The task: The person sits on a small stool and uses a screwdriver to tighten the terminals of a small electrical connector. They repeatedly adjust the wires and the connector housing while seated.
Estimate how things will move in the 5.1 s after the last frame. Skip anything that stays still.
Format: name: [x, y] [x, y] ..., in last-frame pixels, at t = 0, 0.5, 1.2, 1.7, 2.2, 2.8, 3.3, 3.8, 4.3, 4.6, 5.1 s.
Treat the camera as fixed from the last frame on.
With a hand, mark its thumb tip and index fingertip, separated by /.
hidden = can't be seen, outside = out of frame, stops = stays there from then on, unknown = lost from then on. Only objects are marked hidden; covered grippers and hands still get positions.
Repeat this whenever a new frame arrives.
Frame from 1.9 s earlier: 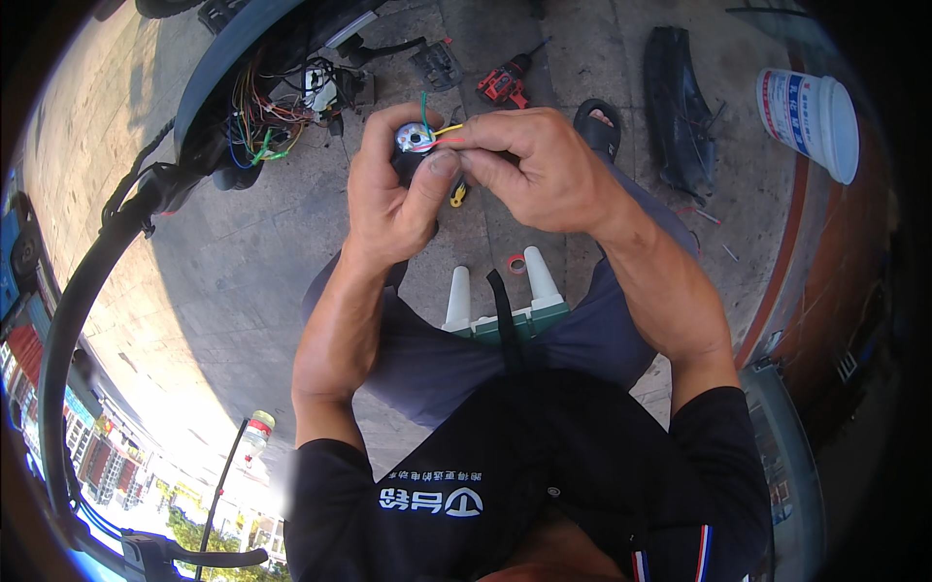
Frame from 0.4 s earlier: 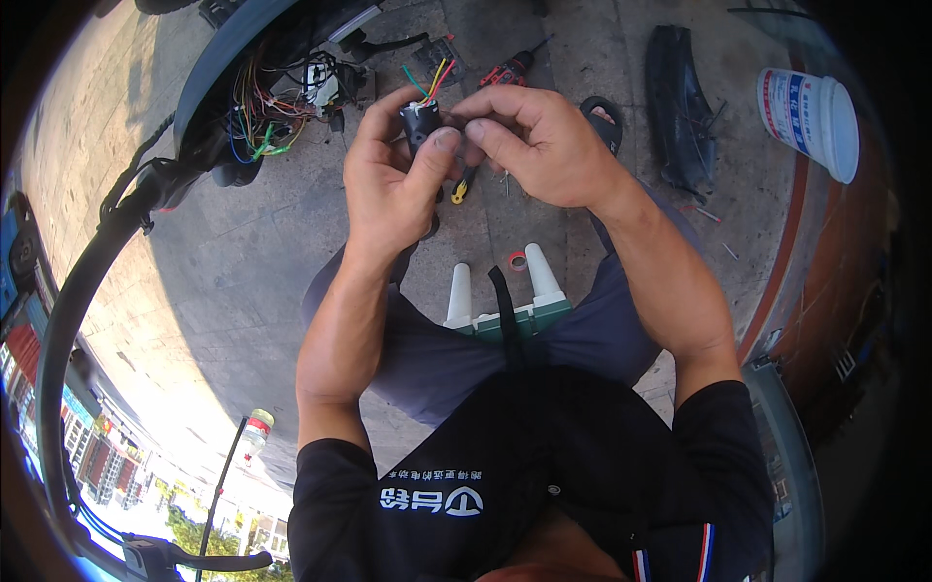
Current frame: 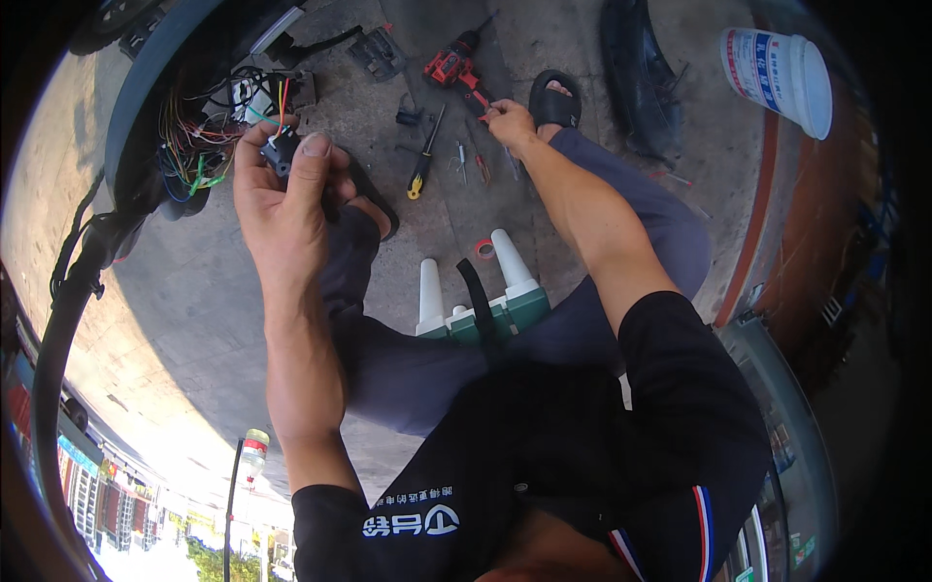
black cylindrical connector with colored wires: [281, 148] [292, 166] [316, 138] [308, 126] [300, 114] [304, 128] [300, 131] [307, 130] [313, 122] [322, 133] [334, 140]
metal spring tool with a long straight tip: [462, 160] [470, 136] [495, 60] [435, 190] [430, 141] [429, 143] [431, 146] [430, 146] [407, 141] [455, 169] [445, 167]
left hand: [319, 134]/[296, 122] [331, 157]/[313, 140] [386, 131]/[343, 99] [371, 109]/[327, 89] [338, 120]/[324, 68] [292, 153]/[329, 82] [295, 150]/[320, 80] [298, 157]/[329, 80] [327, 138]/[324, 86] [367, 132]/[340, 101] [379, 145]/[350, 105]
right hand: [488, 110]/[487, 109] [453, 153]/[464, 149] [509, 71]/[488, 35] [434, 179]/[389, 151] [414, 144]/[377, 101] [421, 151]/[373, 113] [430, 149]/[380, 119] [422, 143]/[359, 113] [422, 141]/[371, 112] [416, 152]/[376, 122] [406, 156]/[371, 130]

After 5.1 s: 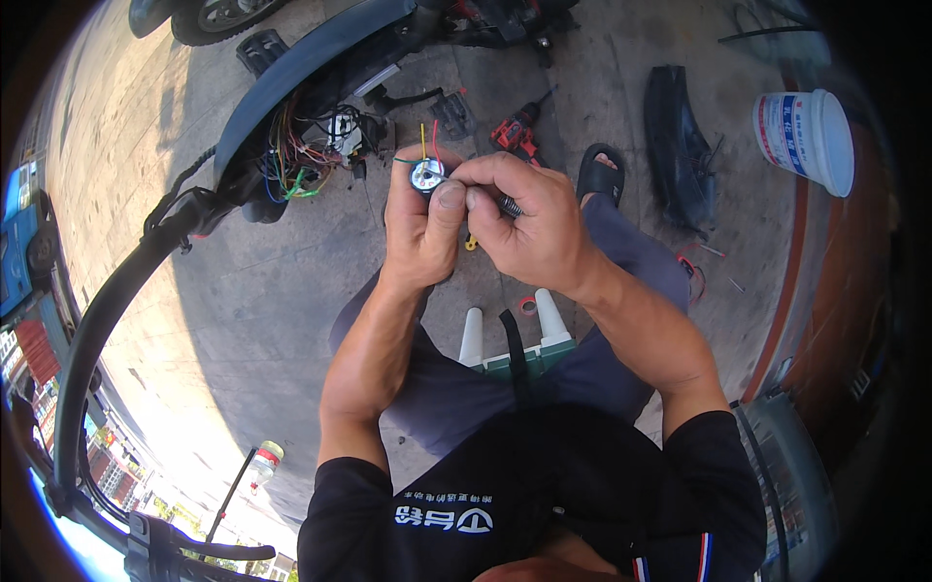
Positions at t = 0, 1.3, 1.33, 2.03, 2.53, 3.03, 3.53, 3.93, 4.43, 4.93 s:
black cylindrical connector with colored wires: [427, 176] [407, 189] [407, 190] [404, 186] [421, 179] [407, 171] [402, 174] [402, 175] [394, 177] [391, 195]
metal spring tool with a long straight tip: [502, 204] [471, 209] [469, 209] [477, 202] [490, 184] [491, 178] [465, 186] [463, 186] [450, 196] [442, 218]
left hand: [459, 185]/[439, 154] [449, 194]/[416, 156] [449, 195]/[415, 157] [438, 202]/[413, 152] [448, 190]/[422, 145] [439, 173]/[401, 140] [438, 180]/[426, 158] [433, 178]/[416, 152] [417, 179]/[395, 152] [419, 199]/[388, 167]
right hand: [476, 196]/[453, 174] [464, 205]/[444, 178] [463, 206]/[443, 180] [469, 197]/[430, 173] [485, 183]/[448, 160] [476, 177]/[445, 154] [454, 188]/[429, 170] [460, 186]/[431, 167] [447, 192]/[421, 169] [438, 220]/[416, 188]

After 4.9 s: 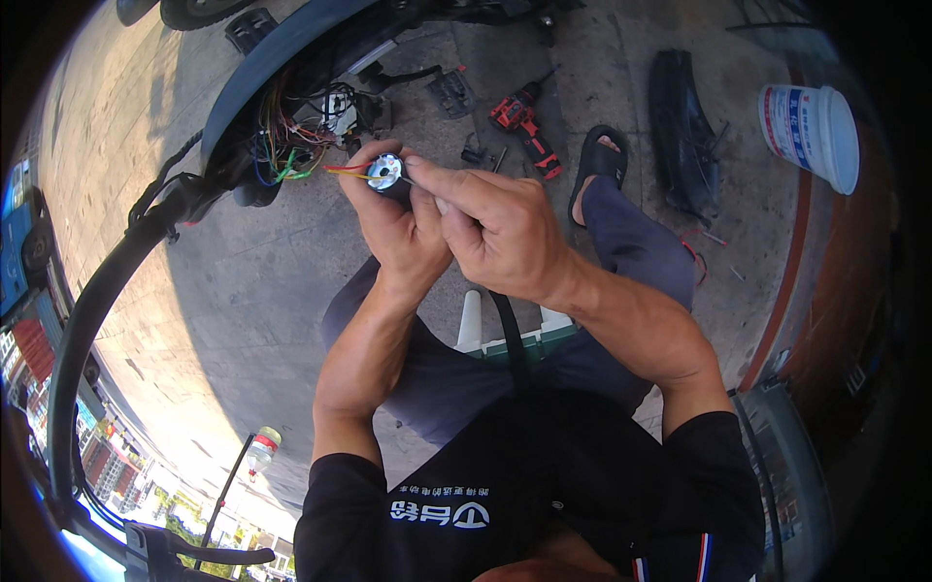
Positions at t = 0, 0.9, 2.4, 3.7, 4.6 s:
black cylindrical connector with colored wires: [387, 175] [399, 158] [409, 146] [431, 146] [448, 164]
metal spring tool with a long straight tip: [443, 199] [477, 182] [494, 167] [518, 142] [521, 130]
left hand: [417, 179]/[384, 145] [411, 181]/[396, 124] [416, 167]/[414, 116] [450, 171]/[427, 114] [477, 175]/[450, 131]
right hand: [438, 201]/[414, 168] [457, 175]/[420, 143] [465, 159]/[437, 130] [468, 153]/[462, 126] [479, 138]/[470, 124]

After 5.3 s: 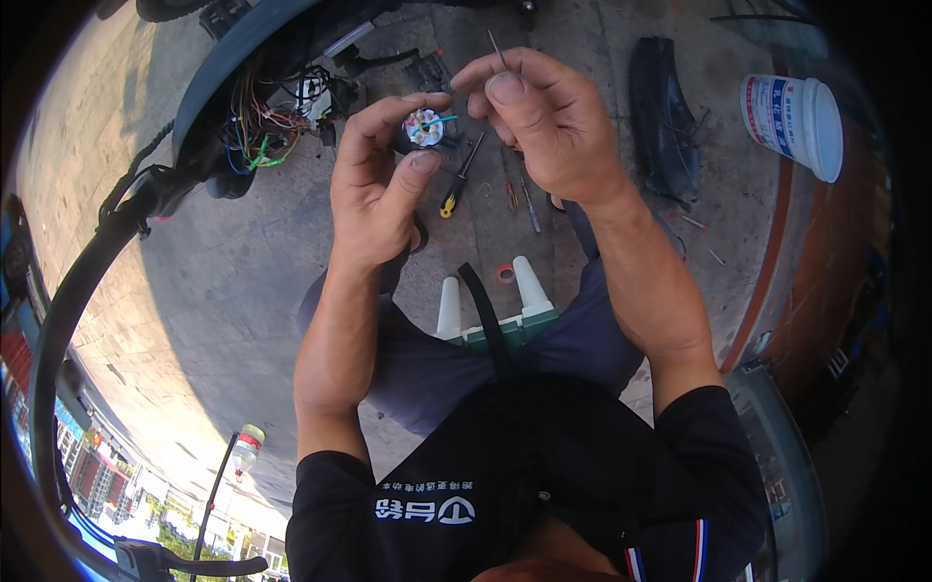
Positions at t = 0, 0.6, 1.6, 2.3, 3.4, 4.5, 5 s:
black cylindrical connector with colored wires: [422, 129] [421, 141] [411, 128] [407, 131] [412, 159] [454, 222] [427, 191]
metal spring tool with a long straight tip: [510, 76] [493, 87] [495, 119] [492, 133] [495, 157] [487, 199] [502, 157]
left hand: [437, 160]/[416, 102] [431, 171]/[415, 108] [434, 156]/[410, 92] [439, 150]/[388, 104] [417, 162]/[422, 130] [450, 231]/[457, 205] [441, 205]/[431, 179]
right hand: [479, 89]/[459, 89] [483, 97]/[454, 90] [458, 121]/[437, 110] [466, 128]/[434, 96] [472, 158]/[444, 144] [501, 195]/[498, 191] [501, 160]/[482, 153]

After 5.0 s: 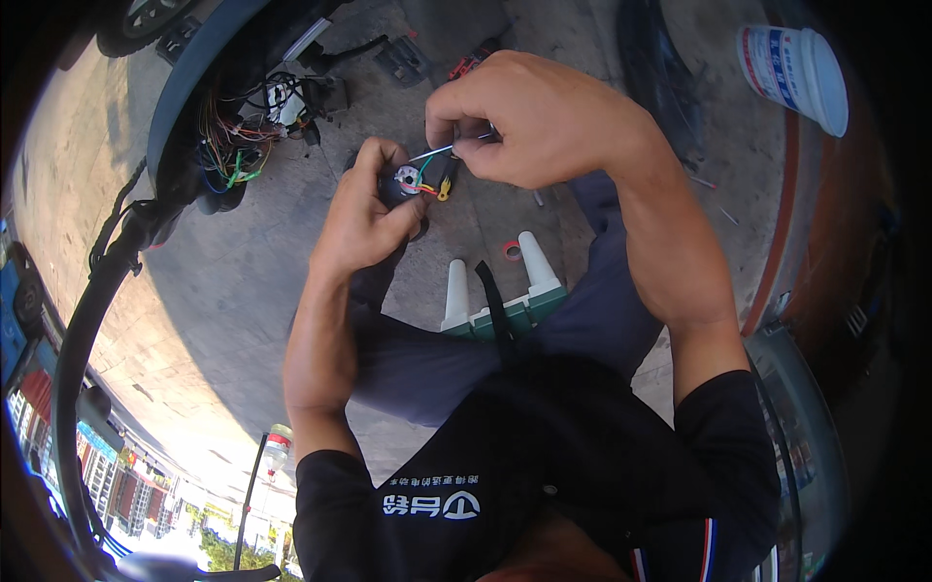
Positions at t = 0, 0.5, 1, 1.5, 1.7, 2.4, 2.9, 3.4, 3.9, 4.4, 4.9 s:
black cylindrical connector with colored wires: [403, 183] [330, 143] [329, 111] [307, 130] [287, 128] [390, 127] [384, 133] [383, 126] [384, 125] stops
metal spring tool with a long straight tip: [472, 140] [476, 78] [431, 51] [426, 96] [421, 71] [453, 1] [447, 10] [445, 16] [442, 17] [448, 24] [454, 47]
left hand: [420, 196]/[406, 171] [363, 144]/[348, 120] [357, 113]/[340, 77] [355, 109]/[356, 108] [333, 102]/[341, 106] [419, 148]/[398, 105] [420, 138]/[400, 112] [428, 120]/[388, 106] [423, 122]/[379, 102] [427, 125]/[382, 109] [419, 119]/[379, 112]
right hand: [470, 143]/[449, 139] [443, 44]/[411, 26] [450, 45]/[403, 25] [432, 93]/[391, 86] [423, 77]/[378, 68] outside/[410, 5] [416, 6]/[405, 26] [419, 8]/[408, 37] [414, 11]/[405, 66] [418, 22]/[411, 70] [402, 63]/[401, 90]

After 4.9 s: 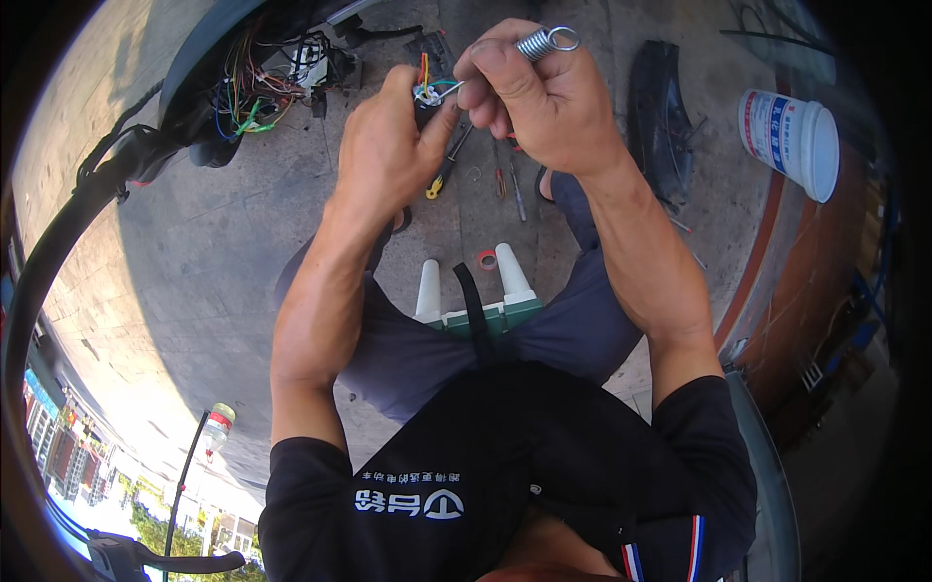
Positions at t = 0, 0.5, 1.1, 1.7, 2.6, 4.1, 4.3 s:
metal spring tool with a long straight tip: [527, 49] [525, 79] [531, 63] [535, 80] [553, 23] [529, 62] [523, 73]
left hand: [456, 107]/[418, 92] [453, 104]/[417, 88] [454, 103]/[419, 79] [449, 111]/[427, 79] [444, 113]/[428, 66] [461, 118]/[446, 108] [457, 111]/[446, 106]
right hand: [481, 49]/[461, 74] [462, 84]/[458, 84] [474, 69]/[461, 79] [471, 83]/[465, 83] [529, 7]/[490, 49] [472, 69]/[463, 85] [451, 86]/[450, 77]

